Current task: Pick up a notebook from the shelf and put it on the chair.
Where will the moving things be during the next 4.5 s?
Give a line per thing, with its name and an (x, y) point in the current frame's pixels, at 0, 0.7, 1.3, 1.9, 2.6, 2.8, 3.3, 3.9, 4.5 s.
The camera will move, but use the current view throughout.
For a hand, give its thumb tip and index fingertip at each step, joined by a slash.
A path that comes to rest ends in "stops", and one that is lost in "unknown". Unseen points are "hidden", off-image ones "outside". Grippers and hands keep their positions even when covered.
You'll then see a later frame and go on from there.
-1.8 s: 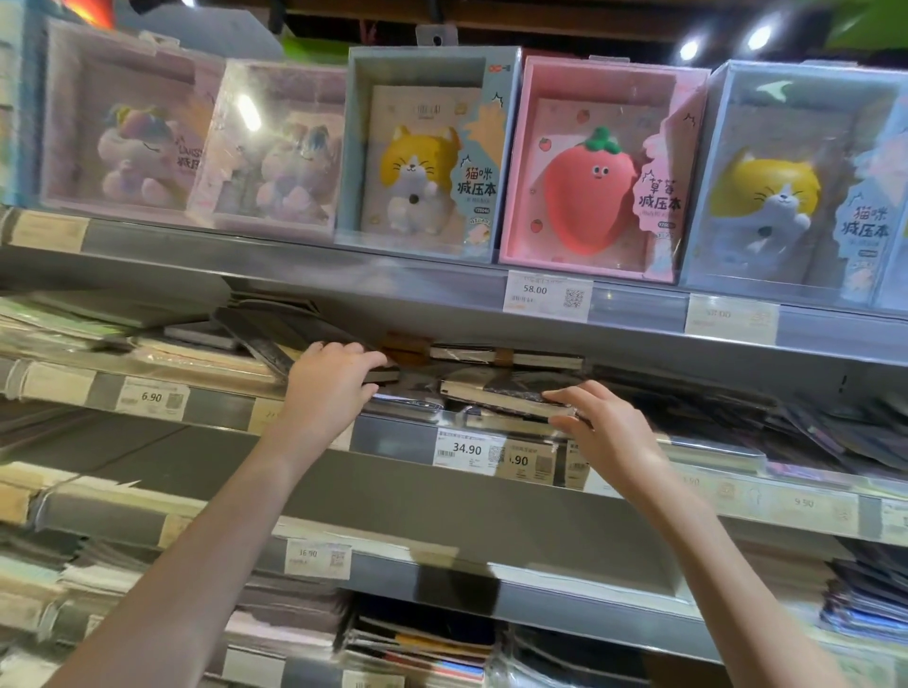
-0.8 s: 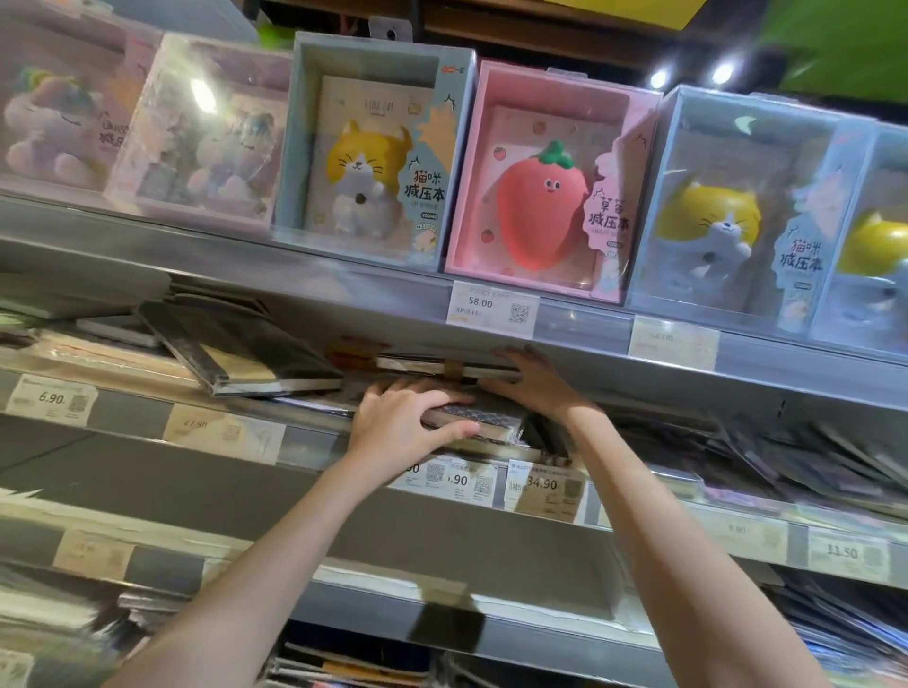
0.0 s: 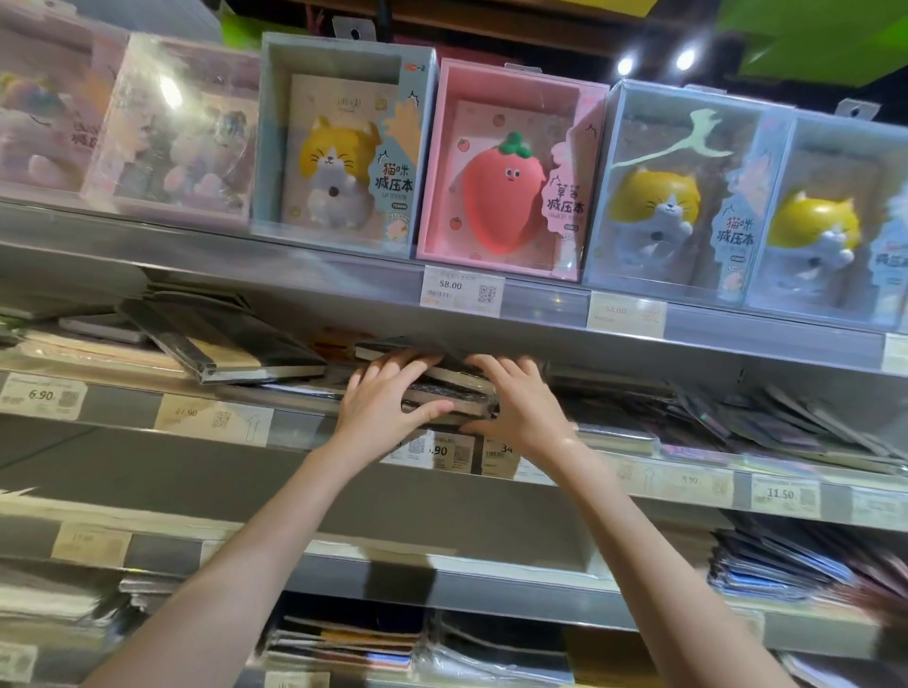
stack of black checkered notebooks: (447, 386) (460, 398) (456, 382) (464, 349) outside outside outside outside outside
left hand: (453, 397)/(434, 350) (431, 427)/(447, 361) (434, 410)/(449, 345) (427, 378)/(451, 295) outside/(331, 604) outside outside outside outside
right hand: (459, 422)/(467, 351) (489, 438)/(488, 362) (490, 415)/(517, 349) (514, 395)/(537, 312) outside/(415, 538) outside outside outside outside

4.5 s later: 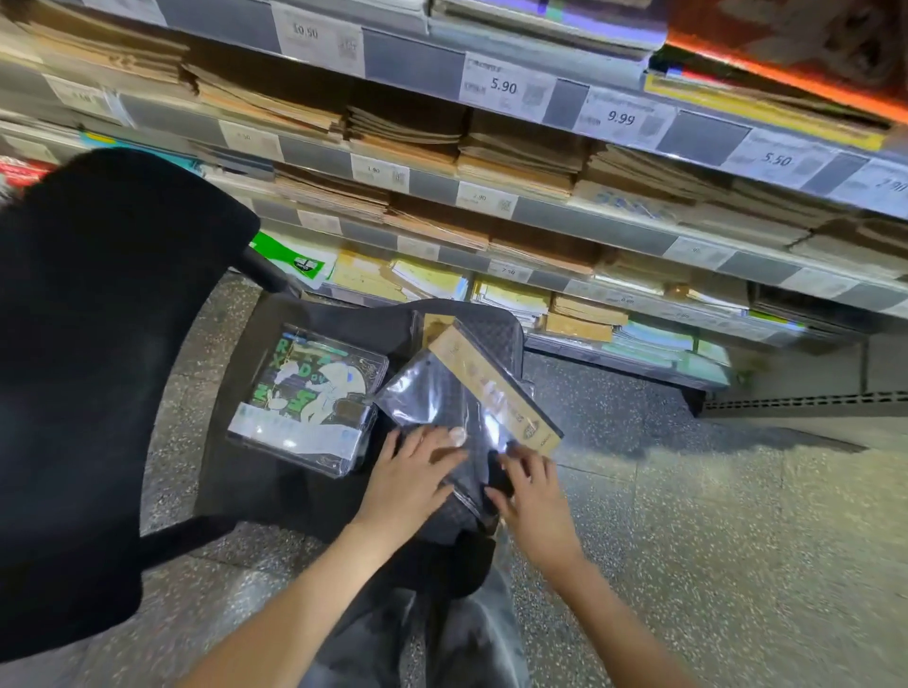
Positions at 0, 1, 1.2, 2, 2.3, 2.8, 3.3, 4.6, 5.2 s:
stack of black checkered notebooks: (465, 418) (486, 434) (468, 440) (482, 440) (484, 401) (478, 369) (473, 377) hidden hidden
left hand: (444, 504)/(459, 462) (469, 434)/(449, 380) (461, 485)/(439, 430) (460, 446)/(430, 387) (459, 414)/(422, 357) (449, 399)/(442, 349) (460, 330)/(472, 291) unknown
right hand: (485, 486)/(496, 453) (526, 411)/(564, 370) (495, 398)/(517, 344) (485, 458)/(524, 420) (490, 414)/(526, 375) (492, 397)/(521, 347) (516, 358)/(529, 331) unknown

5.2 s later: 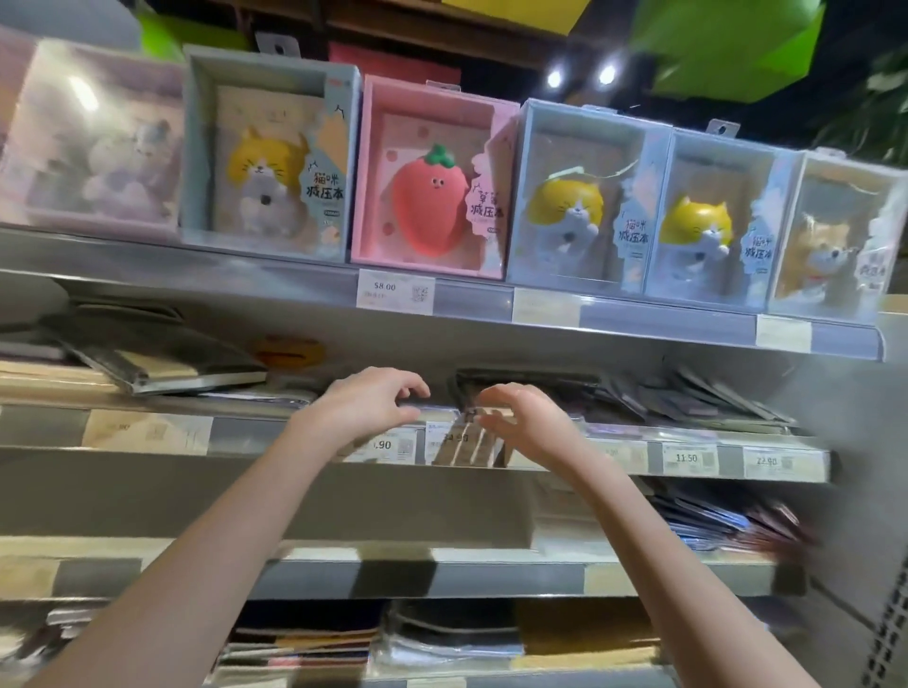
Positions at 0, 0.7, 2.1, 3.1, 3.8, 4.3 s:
notebook stack with brown monogram cover: (518, 383) (512, 375) (396, 381) (388, 381) stops
left hand: (422, 405)/(432, 388) (462, 382)/(459, 377) (375, 372)/(373, 379) (357, 386)/(375, 349) (323, 374)/(335, 370) (353, 379)/(336, 361)
right hand: (475, 414)/(477, 398) (522, 383)/(525, 363) (405, 383)/(408, 378) (392, 405)/(406, 376) (404, 396)/(407, 371) (401, 395)/(407, 371)

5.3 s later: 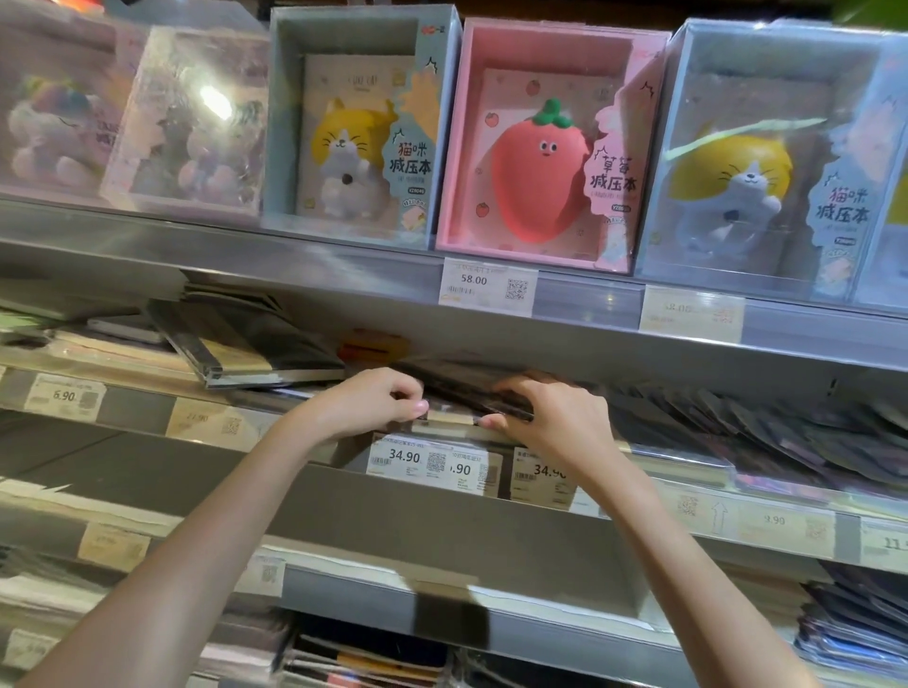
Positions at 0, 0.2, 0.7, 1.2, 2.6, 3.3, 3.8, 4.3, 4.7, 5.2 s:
notebook stack with brown monogram cover: (461, 390) (463, 390) (469, 386) (500, 377) outside outside outside outside outside outside
left hand: (430, 402)/(405, 422) (431, 377)/(423, 397) (454, 369)/(430, 368) (457, 372)/(467, 334) outside/(235, 604) outside outside outside outside outside
right hand: (475, 407)/(489, 372) (473, 406)/(494, 370) (489, 405)/(488, 353) (527, 406)/(521, 347) outside/(313, 659) outside outside outside outside outside

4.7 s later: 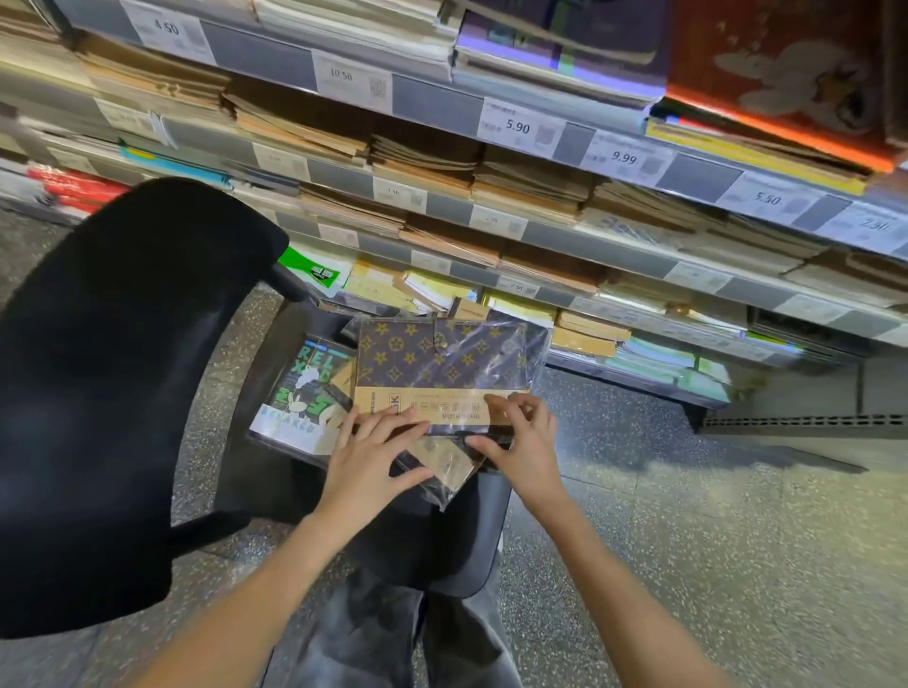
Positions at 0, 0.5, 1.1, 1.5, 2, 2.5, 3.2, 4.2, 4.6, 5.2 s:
notebook stack with brown monogram cover: (443, 383) (437, 381) (421, 380) (426, 377) (476, 366) (517, 360) (499, 363) (494, 402) (505, 485) (505, 485)
left hand: (437, 461)/(427, 427) (426, 443)/(403, 409) (424, 443)/(381, 394) (439, 437)/(374, 391) (472, 422)/(421, 355) (472, 387)/(448, 330) (465, 405)/(432, 340) (452, 426)/(459, 403) (484, 346)/(500, 324) outside
right hand: (465, 434)/(487, 396) (459, 358)/(483, 299) (451, 388)/(484, 360) (450, 381)/(478, 346) (501, 379)/(524, 360) (510, 387)/(542, 352) (496, 390)/(534, 350) (519, 418)/(526, 388) (573, 360)/(574, 345) outside

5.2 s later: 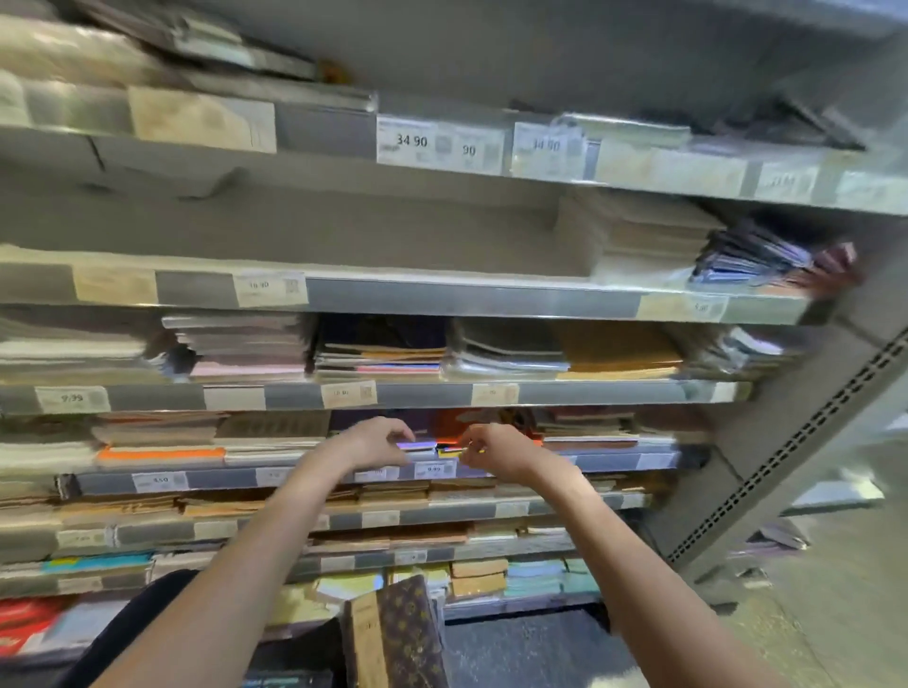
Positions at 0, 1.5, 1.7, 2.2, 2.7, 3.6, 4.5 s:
black notebook with tan band: (220, 40) (220, 40) (220, 40) (220, 40) outside (403, 51) (436, 72)
dark wrapped notebook with tan band: (621, 128) (596, 108) (603, 110) (550, 108) (453, 103) (479, 114) (497, 124)
left hand: (412, 456)/(419, 439) (559, 94)/(558, 90) (594, 108)/(564, 100) (545, 99)/(505, 99) (286, 24)/(279, 17) (434, 53)/(446, 77) (478, 80)/(419, 60)
right hand: (459, 453)/(457, 444) (603, 108)/(604, 88) (623, 112)/(625, 108) (563, 101)/(548, 104) (473, 93)/(462, 96) (506, 83)/(499, 55) (468, 55)/(463, 80)

